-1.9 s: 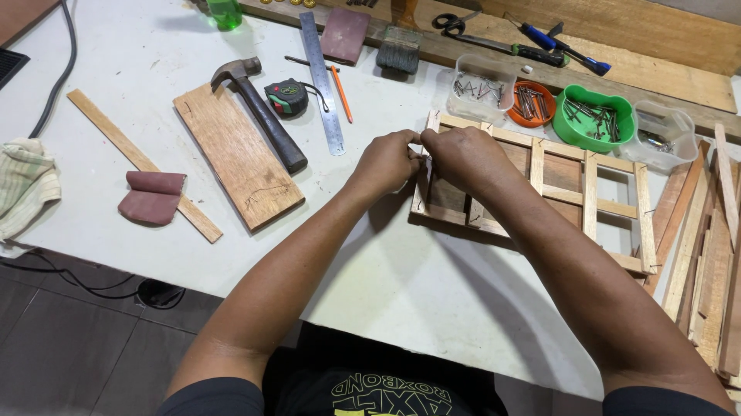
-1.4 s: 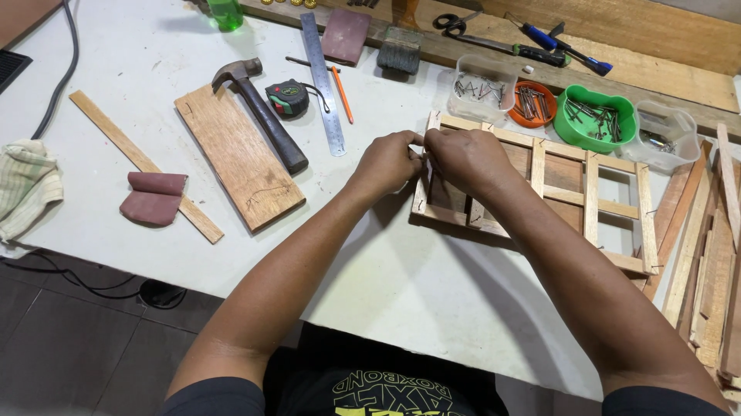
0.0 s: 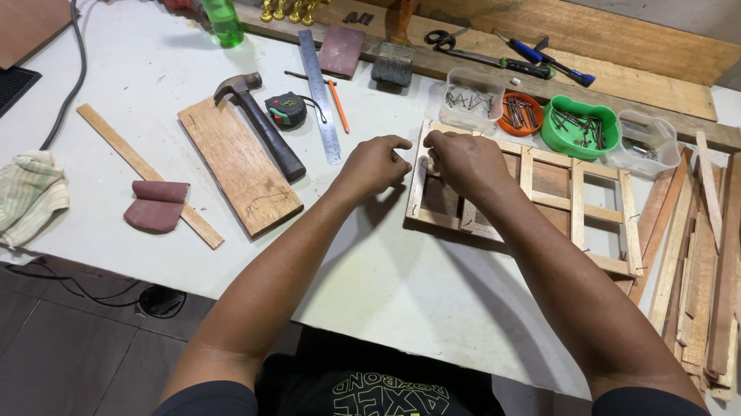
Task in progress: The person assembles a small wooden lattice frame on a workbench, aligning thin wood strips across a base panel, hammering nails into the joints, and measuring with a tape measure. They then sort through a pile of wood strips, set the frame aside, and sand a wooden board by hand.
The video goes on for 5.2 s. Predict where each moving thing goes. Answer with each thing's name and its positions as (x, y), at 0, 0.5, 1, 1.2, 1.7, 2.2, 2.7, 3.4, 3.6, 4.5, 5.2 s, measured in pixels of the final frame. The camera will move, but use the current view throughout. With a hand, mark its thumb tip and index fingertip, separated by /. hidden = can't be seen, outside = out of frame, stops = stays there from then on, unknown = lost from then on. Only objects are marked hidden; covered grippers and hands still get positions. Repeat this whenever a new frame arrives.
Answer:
claw hammer: (262, 124) (262, 124) (285, 113) (279, 111) (303, 88) (470, 131) (478, 158) (479, 164) (479, 155) (488, 153) (482, 155)
left hand: (408, 168)/(409, 148) (322, 140)/(321, 120) (259, 103)/(255, 82) (242, 90)/(248, 79) (269, 59)/(264, 50) (435, 135)/(427, 94) (441, 174)/(438, 152) stops
right hand: (434, 155)/(431, 146) (331, 139)/(331, 129) (289, 133)/(290, 118) (282, 132)/(281, 114) (323, 118)/(313, 79) (478, 156)/(474, 117) (490, 179)/(480, 144) (492, 182)/(475, 148) (493, 176)/(481, 143) (497, 173)/(492, 136) (491, 177)/(482, 141)

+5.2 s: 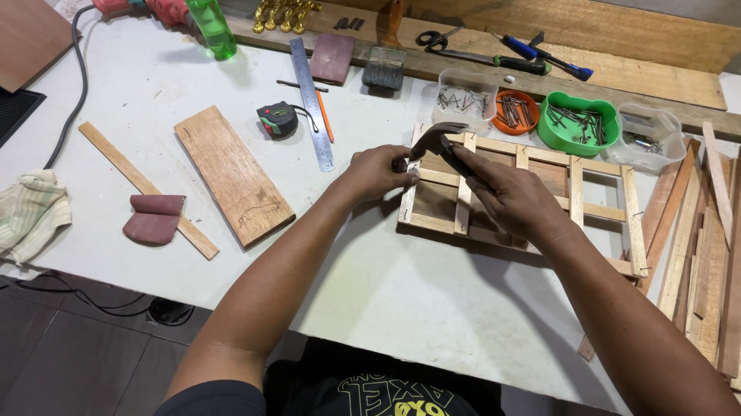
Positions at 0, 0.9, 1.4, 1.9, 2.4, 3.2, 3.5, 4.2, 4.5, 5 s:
wooden lattice frame: (520, 198) (520, 198) (520, 198) (520, 198) (520, 198) (520, 198) (511, 195) (511, 137) (506, 132) (507, 130)
claw hammer: (456, 161) (446, 158) (321, 144) (255, 123) (247, 119) (248, 129) stops
left hand: (418, 183)/(417, 158) (411, 165)/(408, 135) (297, 116)/(284, 98) (212, 90)/(217, 74) (214, 103)/(220, 89) (428, 163)/(431, 143) (449, 192)/(452, 172) (448, 138)/(448, 122) (442, 129)/(447, 111) (443, 150)/(440, 121)
right hand: (465, 183)/(455, 147) (459, 180)/(451, 143) (332, 173)/(320, 127) (254, 144)/(239, 98) (250, 132)/(250, 130) (440, 182)/(445, 163) (559, 213)/(587, 191) (572, 186)/(621, 146) (558, 172)/(603, 151) (558, 169)/(595, 154)

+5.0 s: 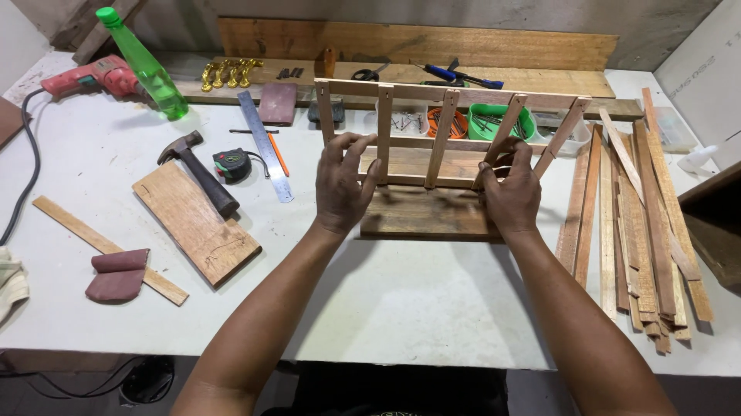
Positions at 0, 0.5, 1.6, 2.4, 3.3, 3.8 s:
wooden lattice frame: (440, 143) (440, 143) (394, 123) (195, 146) outside outside
left hand: (379, 162)/(370, 137) (379, 162)/(370, 145) (326, 150)/(320, 128) (110, 208)/(84, 195) outside outside
right hand: (482, 164)/(506, 145) (482, 164)/(505, 147) (434, 144)/(454, 122) (234, 152)/(235, 114) outside outside

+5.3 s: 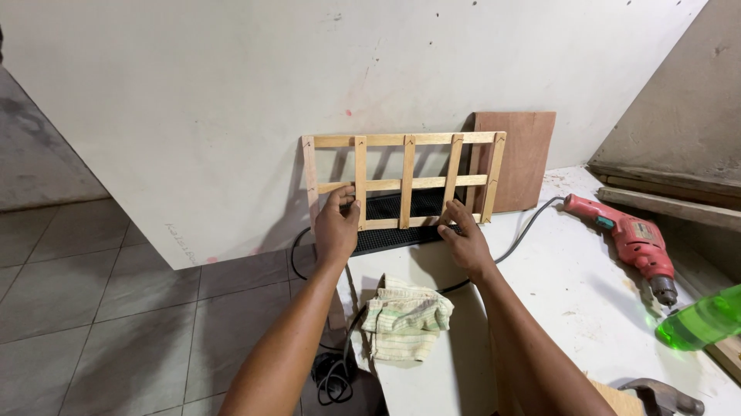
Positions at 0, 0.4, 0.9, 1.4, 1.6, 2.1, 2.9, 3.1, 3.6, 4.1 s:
wooden lattice frame: (408, 184) (410, 184) (410, 182) (419, 222) stops
small wooden plank: (614, 402) (614, 402) (614, 402) (614, 402) (614, 402) (614, 402) (614, 402) (614, 402) (614, 402) outside
left hand: (358, 203)/(351, 190) (360, 205)/(353, 193) (371, 222)/(363, 205) (481, 328)/(479, 298) (573, 405)/(575, 369) outside outside outside outside outside
right hand: (440, 226)/(447, 200) (443, 228)/(450, 202) (457, 246)/(464, 218) (533, 334)/(542, 299) (603, 410)/(615, 369) outside outside outside outside outside

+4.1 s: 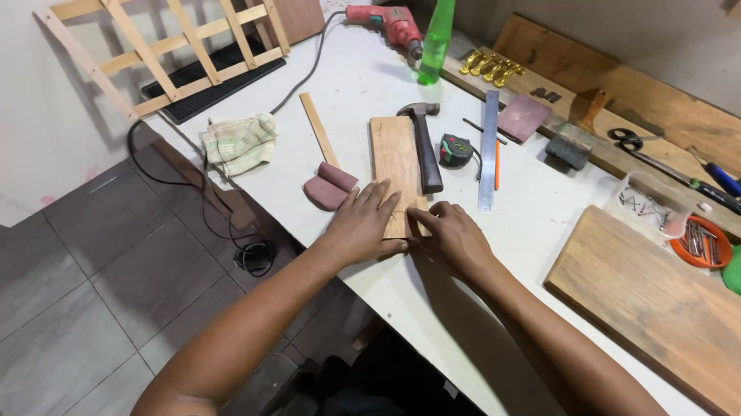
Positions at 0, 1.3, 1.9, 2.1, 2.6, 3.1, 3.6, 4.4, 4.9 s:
small wooden plank: (398, 173) (351, 158) (351, 158) (351, 158) (351, 158) hidden hidden hidden hidden
steel ruler: (489, 150) (496, 142) (512, 118) (549, 201) stops
orange pencil: (497, 165) (504, 156) (526, 165) (538, 173) (572, 194) stops
left hand: (405, 250)/(394, 191) (478, 209)/(493, 160) (506, 189)/(520, 150) (546, 212)/(572, 171) outside outside outside outside outside
right hand: (413, 240)/(411, 207) (481, 217)/(491, 178) (511, 201)/(517, 171) (555, 223)/(565, 190) outside outside outside outside outside

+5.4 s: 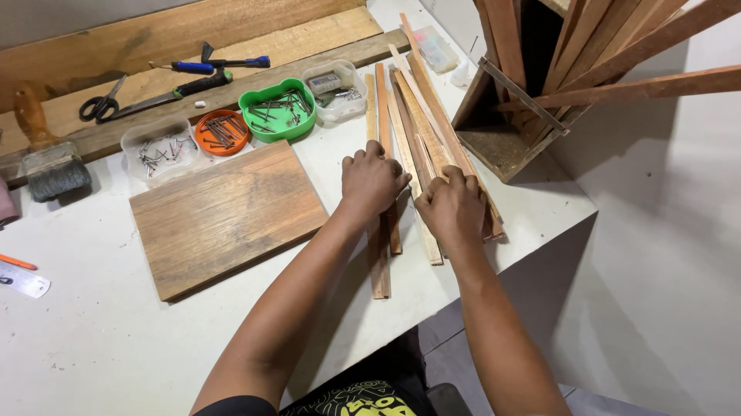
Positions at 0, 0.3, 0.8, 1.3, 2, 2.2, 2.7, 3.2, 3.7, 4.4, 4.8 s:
pile of thin wood strips: (421, 162) (423, 161) (411, 146) (411, 146) (423, 166) stops
pale yellow wood strip: (413, 179) (416, 175) (432, 151) (429, 142) (400, 174) (403, 174) hidden hidden hidden hidden hidden
thin pale pink wood strip: (418, 95) (418, 95) (418, 95) (418, 95) (418, 95) (418, 95) (418, 95) (424, 109) (427, 110) (421, 124) (418, 125)
left hand: (409, 178)/(397, 172) (402, 179)/(403, 170) (425, 162)/(431, 156) (422, 162)/(418, 148) (410, 185)/(400, 163) (406, 185)/(400, 162) (427, 181)/(414, 163) (429, 183)/(417, 156) (444, 173)/(430, 154) (416, 180)/(399, 144) (414, 178)/(400, 159)
right hand: (422, 197)/(432, 192) (418, 205)/(432, 196) (439, 176)/(433, 173) (430, 179)/(425, 168) (420, 208)/(439, 174) (437, 196)/(452, 164) (440, 191)/(452, 159) (456, 190)/(473, 160) (452, 183)/(457, 171) (453, 187)/(466, 170) (449, 187)/(460, 167)

